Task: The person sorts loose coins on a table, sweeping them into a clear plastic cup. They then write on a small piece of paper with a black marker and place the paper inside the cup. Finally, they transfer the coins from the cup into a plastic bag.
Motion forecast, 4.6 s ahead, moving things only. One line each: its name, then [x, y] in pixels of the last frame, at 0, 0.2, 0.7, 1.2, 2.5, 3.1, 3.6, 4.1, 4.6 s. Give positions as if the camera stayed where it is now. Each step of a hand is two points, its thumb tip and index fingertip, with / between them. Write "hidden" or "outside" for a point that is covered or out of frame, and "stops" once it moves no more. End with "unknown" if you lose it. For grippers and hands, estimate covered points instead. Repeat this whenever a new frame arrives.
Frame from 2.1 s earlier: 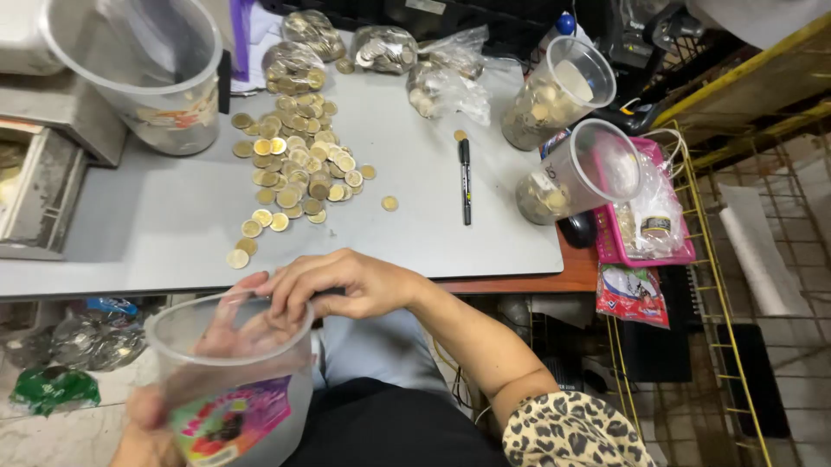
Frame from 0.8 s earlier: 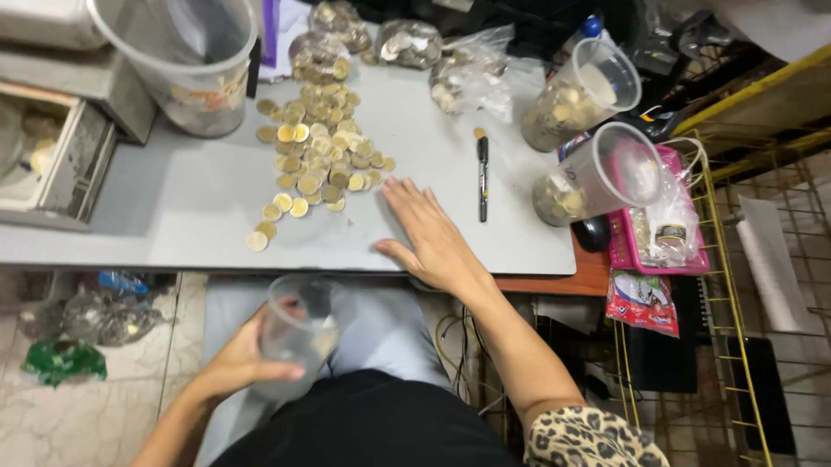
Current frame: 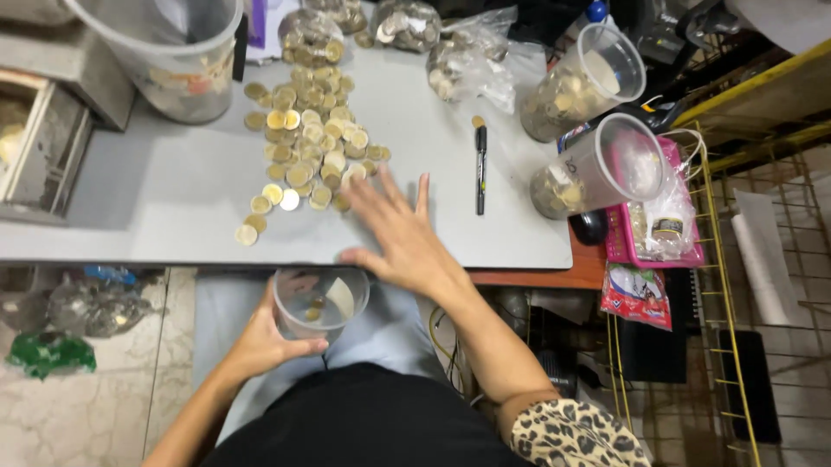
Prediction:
clear plastic cup: [318, 306] [315, 304] [316, 306] [306, 306] [306, 319] [303, 306] [310, 307] [309, 307] [295, 309]
left hand: [326, 345]/[302, 273] [329, 345]/[302, 275] [327, 349]/[298, 273] [317, 353]/[288, 279] [293, 344]/[297, 279] [324, 339]/[292, 279] [327, 347]/[290, 273] [324, 349]/[290, 274] [311, 352]/[271, 275]
right hand: [340, 257]/[342, 184] [359, 309]/[342, 261] [353, 307]/[346, 257] [364, 227]/[378, 177] [321, 266]/[303, 229] [321, 303]/[304, 277] [314, 318]/[300, 266] [316, 315]/[316, 271] [279, 300]/[256, 228]

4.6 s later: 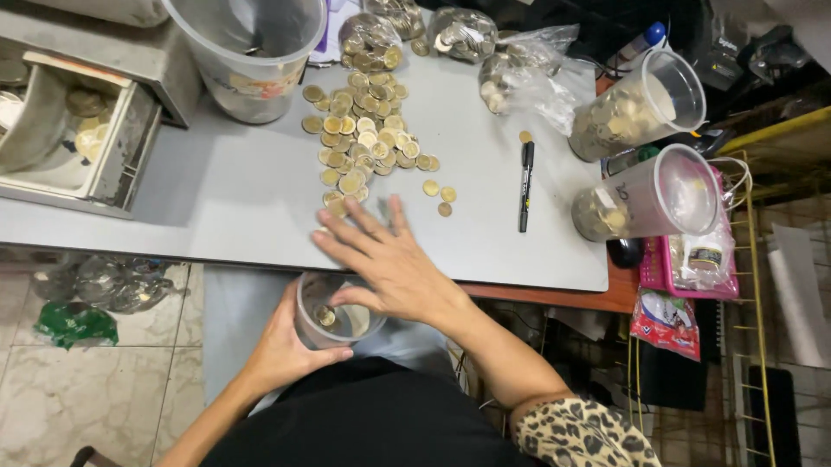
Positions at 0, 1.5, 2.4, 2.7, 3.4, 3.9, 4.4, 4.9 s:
left hand: [351, 353]/[316, 274] [343, 357]/[306, 278] [341, 361]/[308, 275] [344, 360]/[312, 278] [355, 360]/[329, 277] [354, 361]/[325, 279] [355, 364]/[331, 280] [357, 362]/[335, 281]
right hand: [331, 304]/[314, 232] [323, 293]/[322, 207] [341, 275]/[343, 212] [361, 345]/[348, 305] [379, 268]/[390, 222] [348, 246]/[360, 166] [391, 205]/[414, 130] [410, 255]/[436, 183]

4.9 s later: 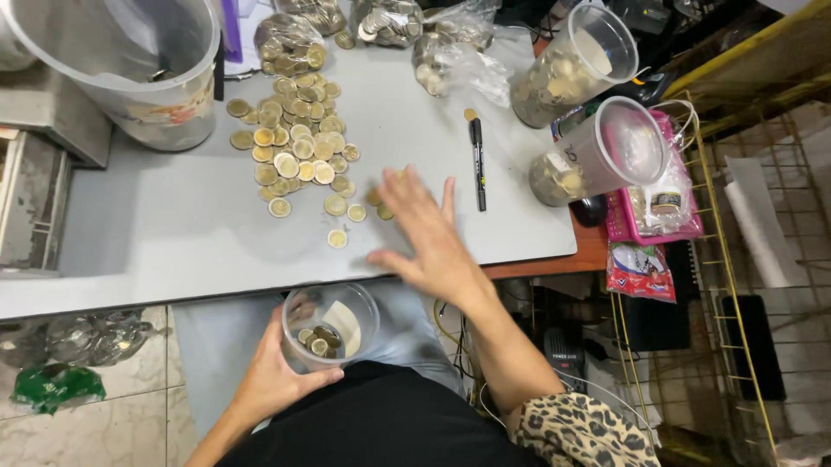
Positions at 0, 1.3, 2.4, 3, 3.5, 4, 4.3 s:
right hand: [368, 259]/[380, 182] [324, 269]/[335, 182] [322, 237]/[336, 165] [318, 239]/[323, 153] [332, 234]/[342, 154] [321, 224]/[337, 138] [341, 294]/[339, 216]

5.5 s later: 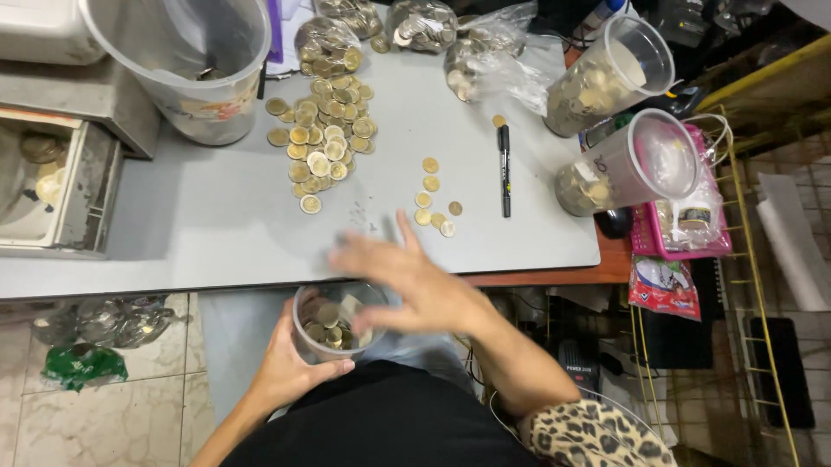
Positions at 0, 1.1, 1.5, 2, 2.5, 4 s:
right hand: [354, 330]/[331, 257] [350, 284]/[356, 202] [346, 261]/[347, 179] [331, 301]/[314, 221] [354, 358]/[330, 294] [327, 259]/[320, 189]

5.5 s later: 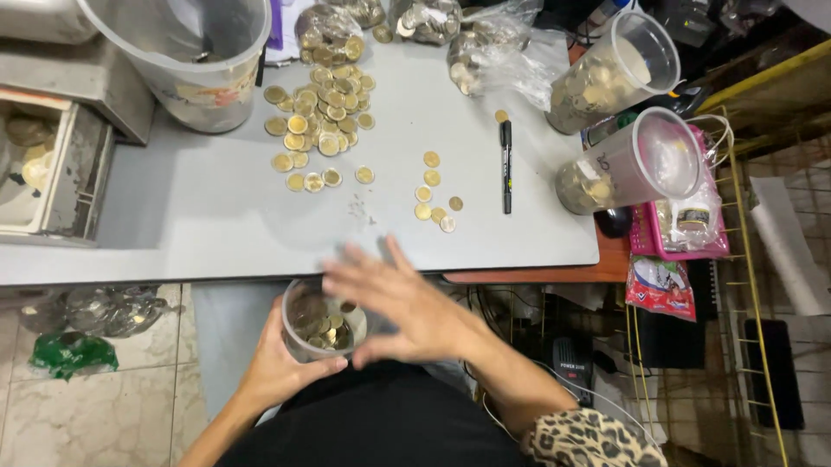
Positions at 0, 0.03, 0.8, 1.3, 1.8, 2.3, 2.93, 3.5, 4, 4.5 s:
pile of loose gold and silver coins: [321, 121] [321, 121] [321, 121] [318, 111] [321, 112] [317, 111] [310, 147] [311, 136] stops
left hand: [344, 365]/[305, 286] [344, 366]/[305, 287] [332, 367]/[290, 295] [332, 365]/[290, 294] [336, 368]/[295, 295] [340, 371]/[304, 298] [341, 367]/[301, 292] [347, 363]/[307, 288] stops
right hand: [355, 366]/[327, 282] [350, 343]/[326, 259] [288, 271]/[284, 193] [308, 221]/[314, 148] [321, 217]/[337, 151] [364, 166]/[358, 117] [351, 257]/[342, 179] [365, 296]/[374, 228] [366, 354]/[349, 305] [354, 315]/[353, 246]

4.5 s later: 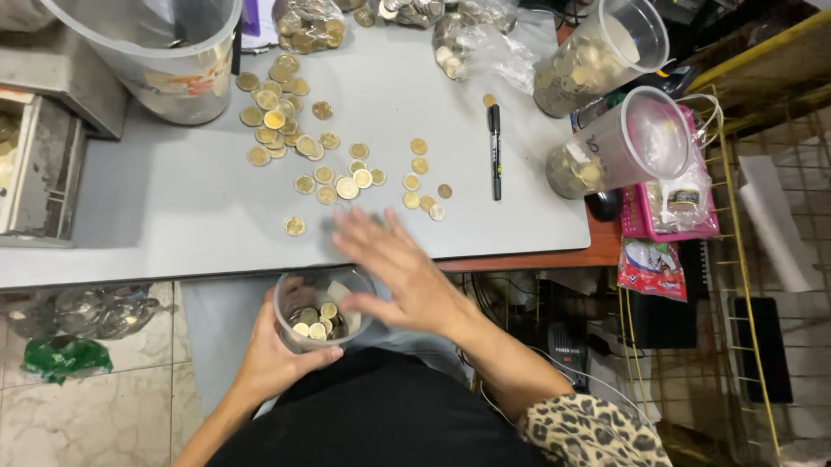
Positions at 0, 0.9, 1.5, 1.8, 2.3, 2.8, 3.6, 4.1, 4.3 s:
pile of loose gold and silver coins: [293, 127] [293, 127] [293, 127] [293, 127] [293, 127] [263, 113] [252, 123] stops
left hand: [338, 353]/[297, 281] [339, 356]/[298, 283] [331, 355]/[285, 282] [326, 350]/[285, 281] [322, 358]/[279, 286] [322, 355]/[278, 284] [327, 354]/[284, 283] [330, 359]/[292, 284] [331, 364]/[290, 292]
right hand: [339, 306]/[334, 237] [337, 291]/[335, 209] [316, 267]/[314, 189] [310, 316]/[291, 242] [303, 242]/[296, 163] [295, 254]/[292, 165] [333, 313]/[291, 251] [348, 354]/[305, 286] [301, 180]/[281, 109]

